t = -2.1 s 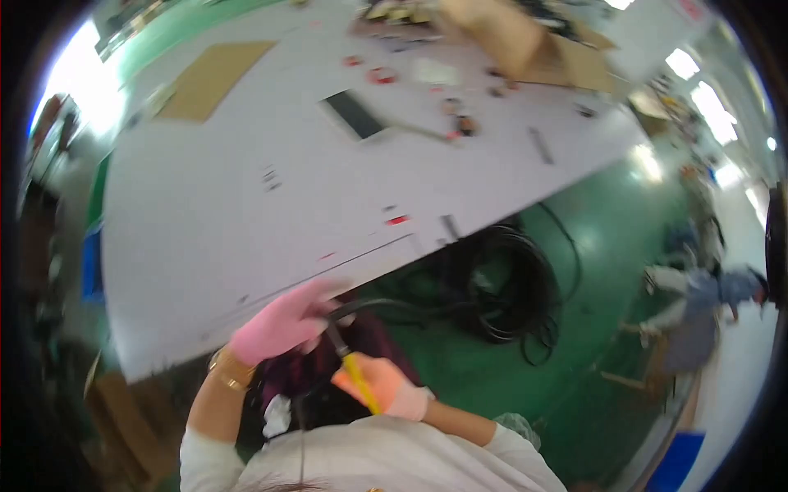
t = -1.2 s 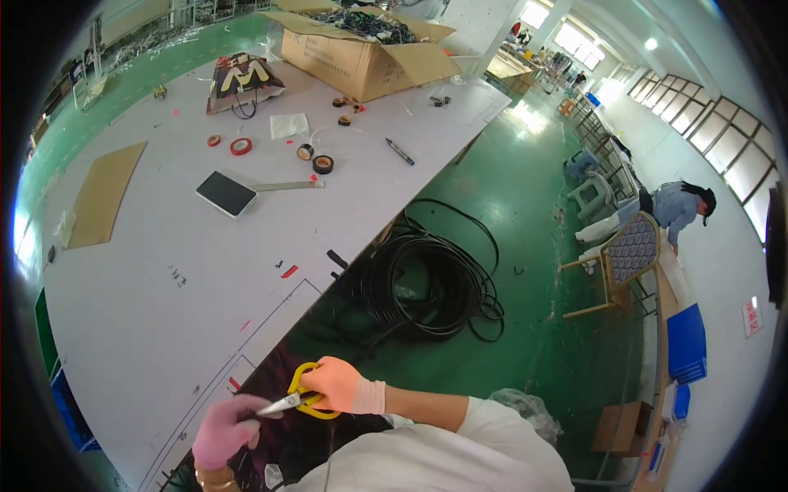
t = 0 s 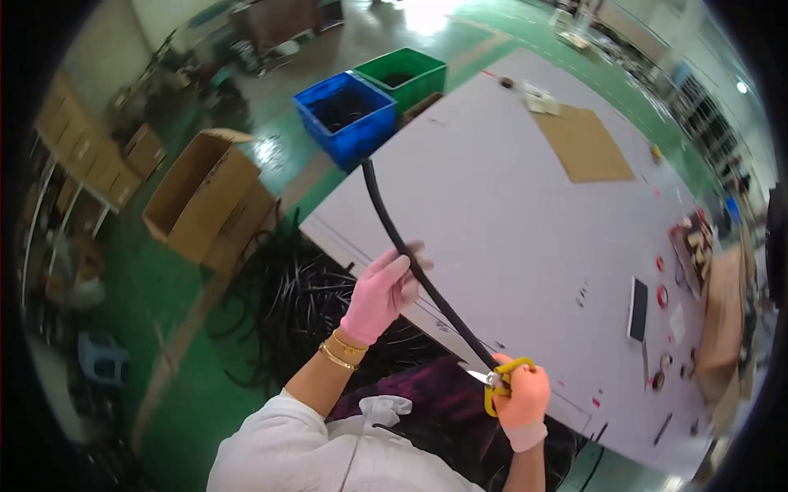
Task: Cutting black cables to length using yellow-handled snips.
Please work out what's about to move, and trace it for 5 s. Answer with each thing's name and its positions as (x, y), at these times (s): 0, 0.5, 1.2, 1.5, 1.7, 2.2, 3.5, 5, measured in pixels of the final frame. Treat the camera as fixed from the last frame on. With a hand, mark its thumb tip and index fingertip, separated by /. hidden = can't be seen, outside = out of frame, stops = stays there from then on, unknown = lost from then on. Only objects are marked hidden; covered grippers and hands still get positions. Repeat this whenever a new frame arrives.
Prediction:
yellow-handled snips: (497, 380) (499, 362) (495, 356) (497, 351) (496, 352) (495, 371) (549, 372) (500, 452)
long black cable: (425, 280) (433, 302) (413, 284) (414, 283) (412, 283) (415, 304) (449, 334) (540, 396)
left hand: (402, 258)/(417, 248) (400, 256)/(389, 248) (390, 236)/(364, 242) (391, 237)/(367, 244) (389, 237)/(366, 245) (370, 240)/(375, 209) (340, 219)/(357, 194) (525, 391)/(527, 384)
right hand: (493, 383)/(497, 368) (496, 362)/(496, 348) (471, 364)/(482, 347) (475, 357)/(479, 343) (474, 355)/(477, 342) (481, 371)/(489, 360) (537, 389)/(556, 381) (494, 452)/(487, 446)

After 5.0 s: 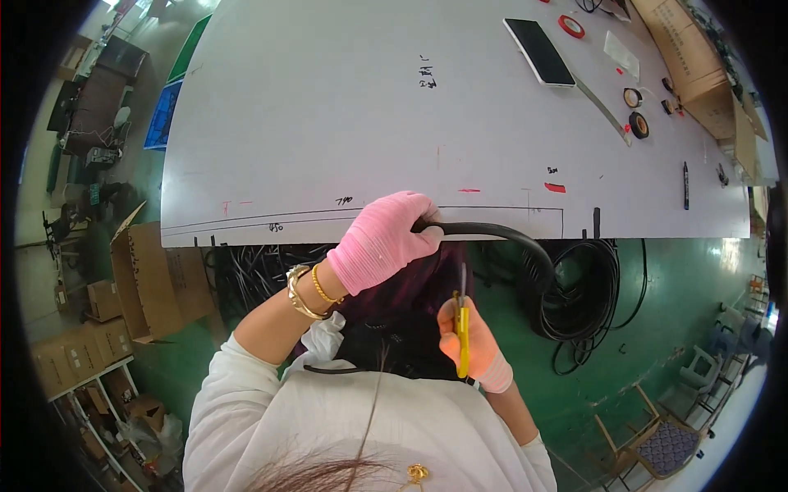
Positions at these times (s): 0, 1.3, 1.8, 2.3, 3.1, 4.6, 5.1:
yellow-handled snips: (462, 320) (449, 314) (466, 327) (491, 282) (419, 242) (405, 214) (380, 221)
long black cable: (456, 228) (476, 245) (494, 252) (437, 254) (235, 218) (257, 211) (249, 215)
left hand: (427, 233)/(427, 223) (427, 249)/(452, 231) (418, 272)/(465, 264) (248, 277)/(267, 234) (160, 231)/(168, 218) (197, 200)/(194, 221) (202, 201)/(198, 221)
right hand: (443, 329)/(447, 318) (422, 317)/(426, 320) (451, 325)/(451, 332) (485, 295)/(500, 289) (414, 246)/(405, 231) (399, 226)/(408, 213) (370, 217)/(380, 217)

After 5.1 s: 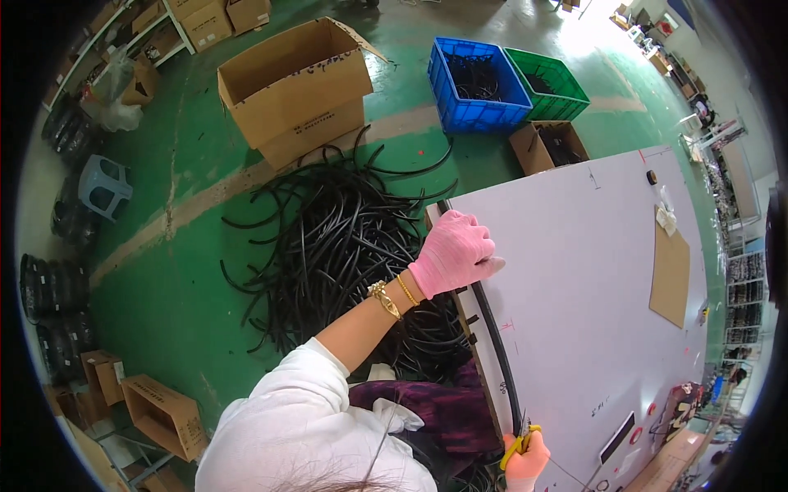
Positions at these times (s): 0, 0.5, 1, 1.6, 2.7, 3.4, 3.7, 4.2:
yellow-handled snips: (520, 443) (523, 443) (518, 439) (504, 465) (525, 456) (526, 450) (525, 448) outside
long black cable: (495, 335) (496, 334) (495, 333) (490, 369) (492, 389) (490, 373) (499, 389) (506, 392)
left hand: (497, 266)/(472, 262) (499, 266)/(474, 263) (497, 262)/(472, 258) (475, 255)/(464, 256) (462, 213)/(439, 211) (506, 435)/(522, 430) (507, 458)/(518, 451) (513, 449)/(517, 446)
right hand: (519, 434)/(523, 442) (509, 439)/(521, 442) (507, 435)/(520, 439) (488, 466)/(505, 461) (519, 461)/(521, 464) (522, 461)/(523, 466) (521, 458)/(523, 460) (532, 486)/(532, 484)

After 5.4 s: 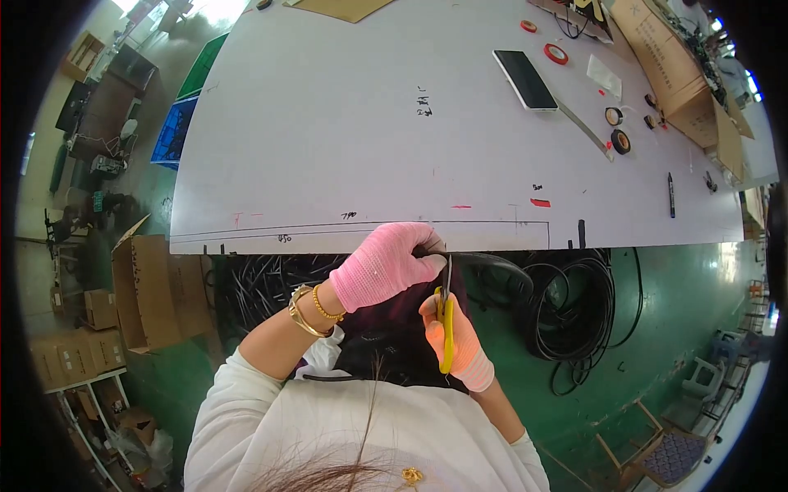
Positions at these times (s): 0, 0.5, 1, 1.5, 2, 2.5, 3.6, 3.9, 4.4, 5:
yellow-handled snips: (447, 314) (446, 314) (445, 321) (469, 294) (379, 304) (395, 283) (369, 242) (378, 218) (381, 212) (357, 232)
long black cable: (478, 258) (477, 257) (486, 251) (422, 279) (344, 268) (231, 259) (256, 213) (266, 217) (266, 218) (264, 232)
left hand: (434, 263)/(432, 258) (432, 262)/(431, 255) (425, 269)/(461, 263) (380, 284)/(416, 271) (343, 307)/(346, 278) (165, 247)/(168, 228) (208, 213)/(202, 200) (216, 207)/(214, 220) (211, 208)/(210, 226) (211, 219)/(209, 228)
right hand: (425, 320)/(424, 310) (438, 301)/(424, 317) (417, 322)/(424, 333) (462, 301)/(476, 295) (383, 309)/(377, 292) (404, 291)/(395, 279) (375, 240)/(362, 230) (378, 230)/(368, 215) (375, 234)/(368, 217) (354, 247)/(351, 229)

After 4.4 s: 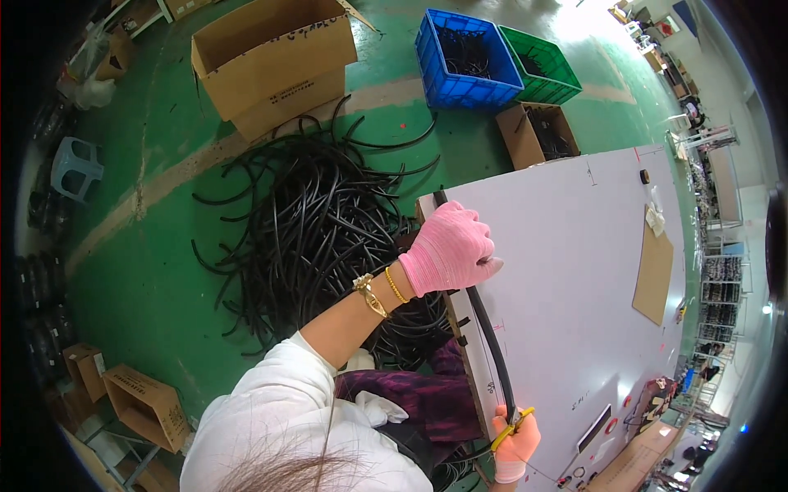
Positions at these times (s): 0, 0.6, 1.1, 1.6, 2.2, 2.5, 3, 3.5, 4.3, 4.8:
yellow-handled snips: (513, 424) (500, 423) (511, 482) (503, 443) (508, 436) (510, 435) (537, 451) (444, 483) (449, 474) (445, 475)
long black cable: (488, 330) (481, 345) (481, 399) (474, 385) (469, 376) (486, 386) (493, 393) (497, 412) (495, 428) (508, 487)
left hand: (494, 263)/(467, 260) (475, 256)/(462, 254) (455, 217)/(438, 214) (448, 206)/(429, 202) (486, 299)/(497, 294) (493, 448)/(505, 440) (492, 442)/(500, 437) (496, 453)/(501, 447) (493, 466)/(495, 461) (499, 473)/(499, 479)
right hand: (492, 420)/(505, 413) (485, 420)/(502, 419) (495, 480)/(493, 476) (496, 452)/(502, 455) (498, 447)/(508, 443) (505, 448)/(508, 445) (525, 461)/(525, 459) (438, 487)/(433, 472) (455, 470)/(439, 465) (441, 471)/(431, 472)

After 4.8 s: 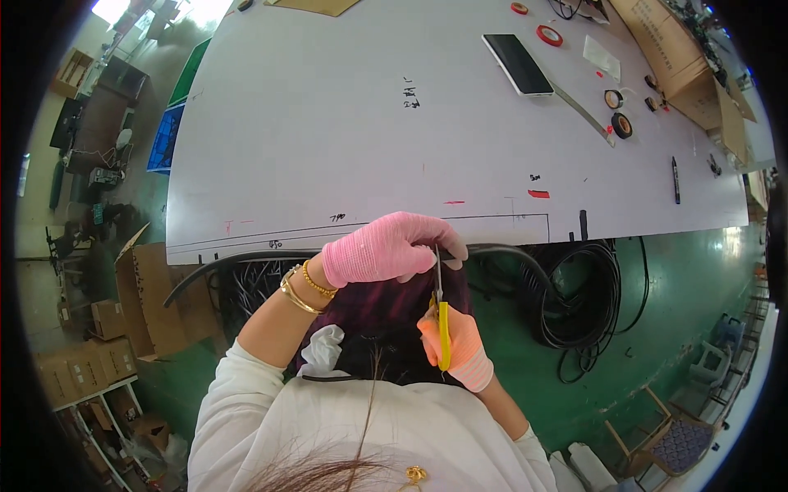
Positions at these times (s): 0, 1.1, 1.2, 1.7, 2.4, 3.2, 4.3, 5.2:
yellow-handled snips: (441, 315) (201, 357) (299, 278) (390, 254) (399, 188) (404, 223) (400, 229) (453, 212)
long black cable: (486, 248) (124, 299) (170, 255) (254, 222) (272, 196) (268, 226) (272, 237) (303, 245)
left hand: (420, 262)/(457, 258) (319, 256)/(291, 231) (277, 252)/(254, 244) (177, 229)/(179, 214) (220, 201)/(213, 218) (210, 214)/(211, 231) (211, 224)/(209, 239) (197, 233)/(189, 246)
right hand: (415, 321)/(424, 329) (274, 348)/(259, 322) (326, 293)/(306, 256) (380, 266)/(359, 238) (383, 206)/(382, 194) (391, 241)/(386, 220) (389, 240)/(383, 225) (441, 233)/(450, 230)

